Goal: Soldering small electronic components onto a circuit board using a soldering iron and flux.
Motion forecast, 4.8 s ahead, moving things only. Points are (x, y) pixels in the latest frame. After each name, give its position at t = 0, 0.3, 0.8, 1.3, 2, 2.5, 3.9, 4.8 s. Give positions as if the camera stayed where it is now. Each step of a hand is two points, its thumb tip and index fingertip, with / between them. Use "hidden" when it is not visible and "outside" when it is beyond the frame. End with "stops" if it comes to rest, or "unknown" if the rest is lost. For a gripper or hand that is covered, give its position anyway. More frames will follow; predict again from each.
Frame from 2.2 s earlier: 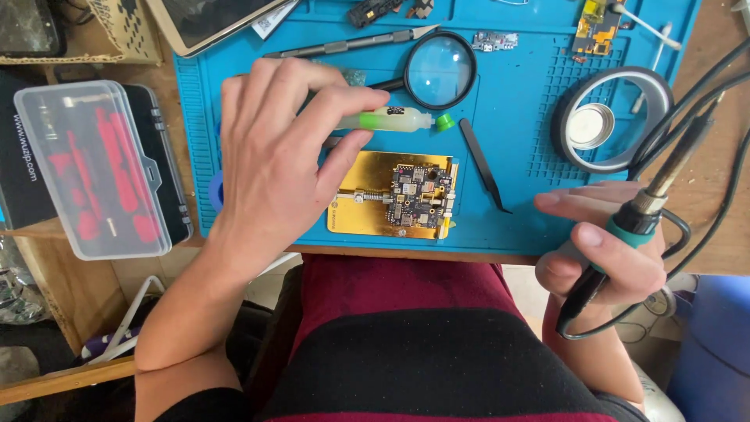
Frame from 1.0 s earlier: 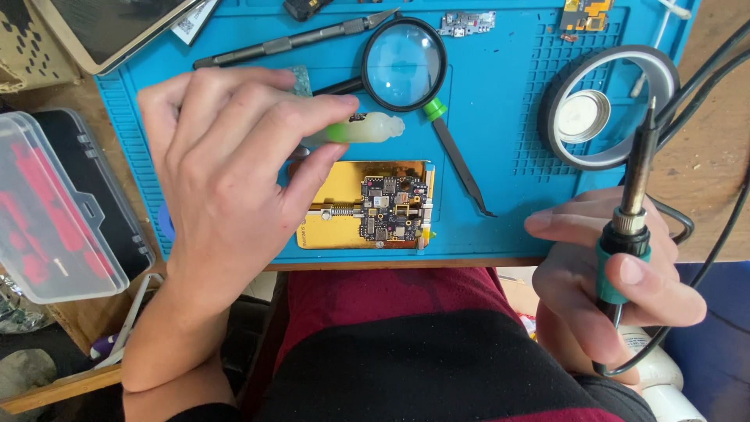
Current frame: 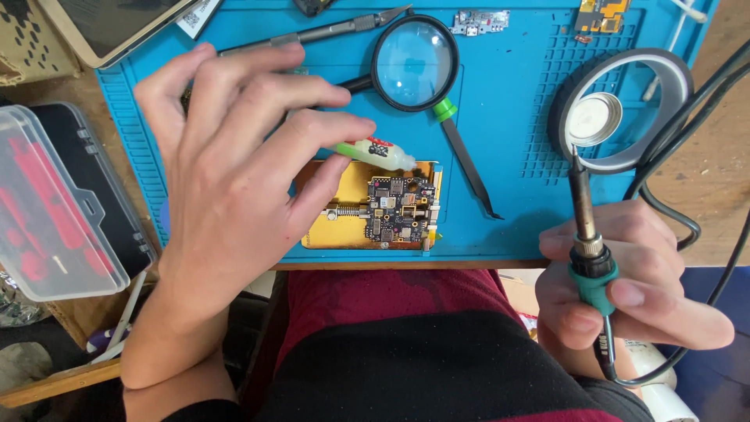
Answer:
flux syringe with green label: (369, 151) (382, 136) (483, 130) (476, 123) (355, 131) (367, 139) (371, 143) (374, 142)
soldering iron with teal grip: (593, 272) (609, 277) (635, 281) (639, 277) (630, 273) (620, 270) (616, 268) (613, 268)
left hand: (351, 116)/(357, 132) (385, 126)/(373, 113) (464, 134)/(465, 110) (469, 135)/(467, 96) (356, 136)/(341, 101) (363, 134)/(355, 113) (358, 133)/(360, 121) (332, 118)/(363, 124)
right hand: (587, 323)/(635, 294) (599, 323)/(646, 296) (620, 318)/(623, 273) (621, 317)/(643, 279) (608, 310)/(644, 275) (600, 303)/(634, 275) (601, 313)/(642, 274) (589, 302)/(627, 273)

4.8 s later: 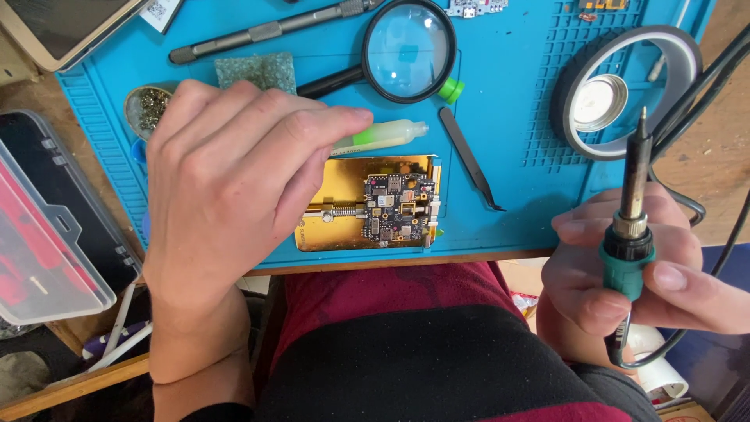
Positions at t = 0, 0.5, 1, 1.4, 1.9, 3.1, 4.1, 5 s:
flux syringe with green label: (373, 137) (372, 139) (371, 144) (371, 151) (375, 153) (380, 136) (355, 182) (244, 177)
soldering iron with teal grip: (627, 258) (625, 261) (627, 258) (624, 257) (614, 272) (607, 270) (648, 260) (570, 212)
worn green sponge: (257, 73) (257, 73) (257, 73) (257, 73) (257, 73) (260, 69) (268, 81) (302, 100)
left hand: (326, 113)/(360, 118) (330, 116)/(360, 118) (308, 108)/(363, 121) (291, 123)/(360, 131) (295, 130)/(363, 133) (296, 109)/(360, 115) (314, 160)/(343, 145) (217, 202)/(288, 161)
right hand: (603, 294)/(642, 262) (603, 289)/(627, 259) (606, 298)/(635, 264) (616, 296)/(663, 277) (584, 292)/(658, 292) (635, 316)/(631, 263) (634, 305)/(671, 278) (501, 219)/(511, 222)

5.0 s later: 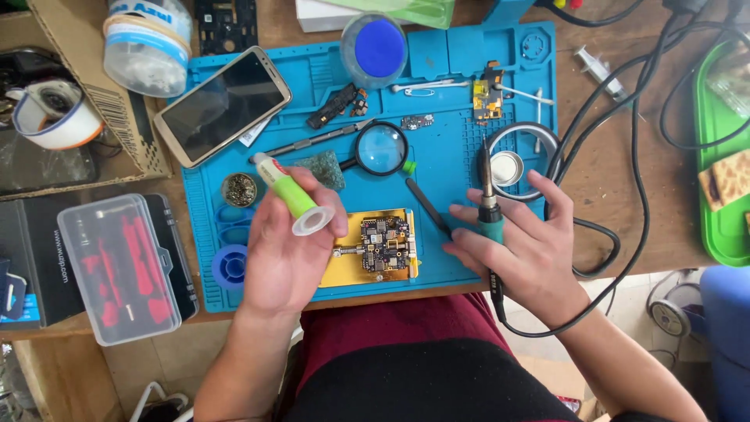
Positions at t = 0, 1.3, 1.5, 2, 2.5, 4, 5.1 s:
flux syringe with green label: (291, 193) (359, 249) (351, 237) (392, 263) (397, 263) (401, 256) (376, 240)
soldering iron with teal grip: (491, 225) (597, 241) (592, 235) (569, 223) (550, 222) (538, 223) (567, 216)
black curved tweezers: (429, 207) (473, 247) (473, 247) (482, 242) (488, 249) hidden (478, 224)
left hand: (277, 203)/(312, 189) (379, 274)/(378, 229) (380, 268)/(378, 223) (417, 288)/(408, 239) (421, 285)/(411, 243) (426, 278)/(415, 241) (398, 261)/(394, 231)
right hand: (451, 238)/(455, 236) (500, 274)/(570, 279) (501, 277)/(571, 277) (474, 258)/(541, 256) (462, 263)/(521, 263) (460, 262)/(507, 265) (481, 244)/(535, 246)

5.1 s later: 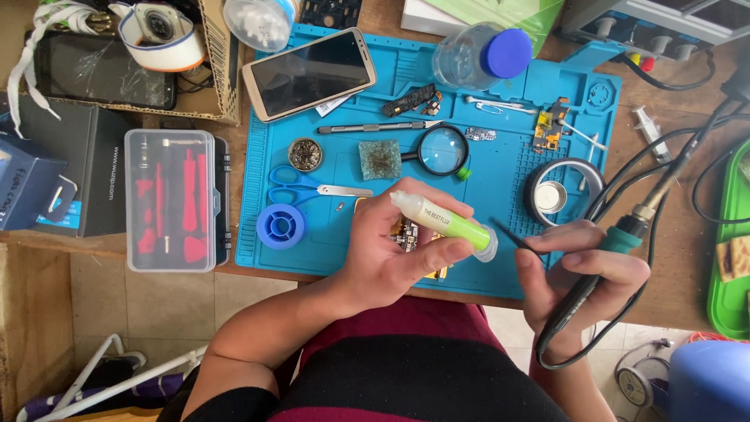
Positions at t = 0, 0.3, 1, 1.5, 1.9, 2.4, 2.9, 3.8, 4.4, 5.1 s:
flux syringe with green label: (445, 223) (455, 237) (494, 246) (547, 252) (522, 230) (499, 234) (491, 228) (481, 226) (480, 227) (490, 245)
soldering iron with teal grip: (619, 243) (608, 249) (607, 262) (646, 231) (608, 211) (585, 211) (570, 204) (559, 205) (557, 208) (581, 236)
black curved tweezers: (516, 239) (513, 244) (491, 235) (476, 229) stops
left hand: (466, 245)/(461, 219) (478, 263)/(468, 229) (518, 269)/(494, 251) (479, 335)/(510, 284) (367, 261)/(368, 268) (377, 254)/(375, 262) (381, 252)/(376, 258) (383, 254)/(374, 257) stops
right hand: (526, 254)/(581, 265) (521, 259)/(570, 268) (511, 284)/(575, 291) (581, 266)/(630, 266) (544, 240)/(596, 236) (518, 242)/(564, 234) (507, 233)/(553, 228) (499, 232)/(539, 227) (496, 236)/(536, 230) (500, 266)/(547, 252)

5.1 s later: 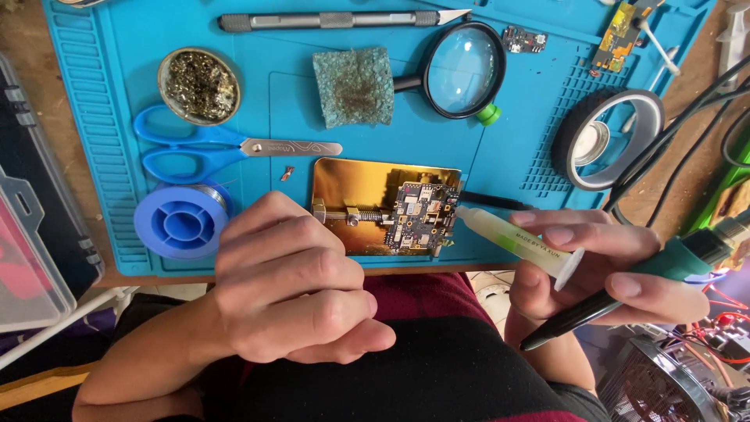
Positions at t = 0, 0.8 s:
right hand: (525, 265)/(621, 285) (542, 260)/(636, 283)

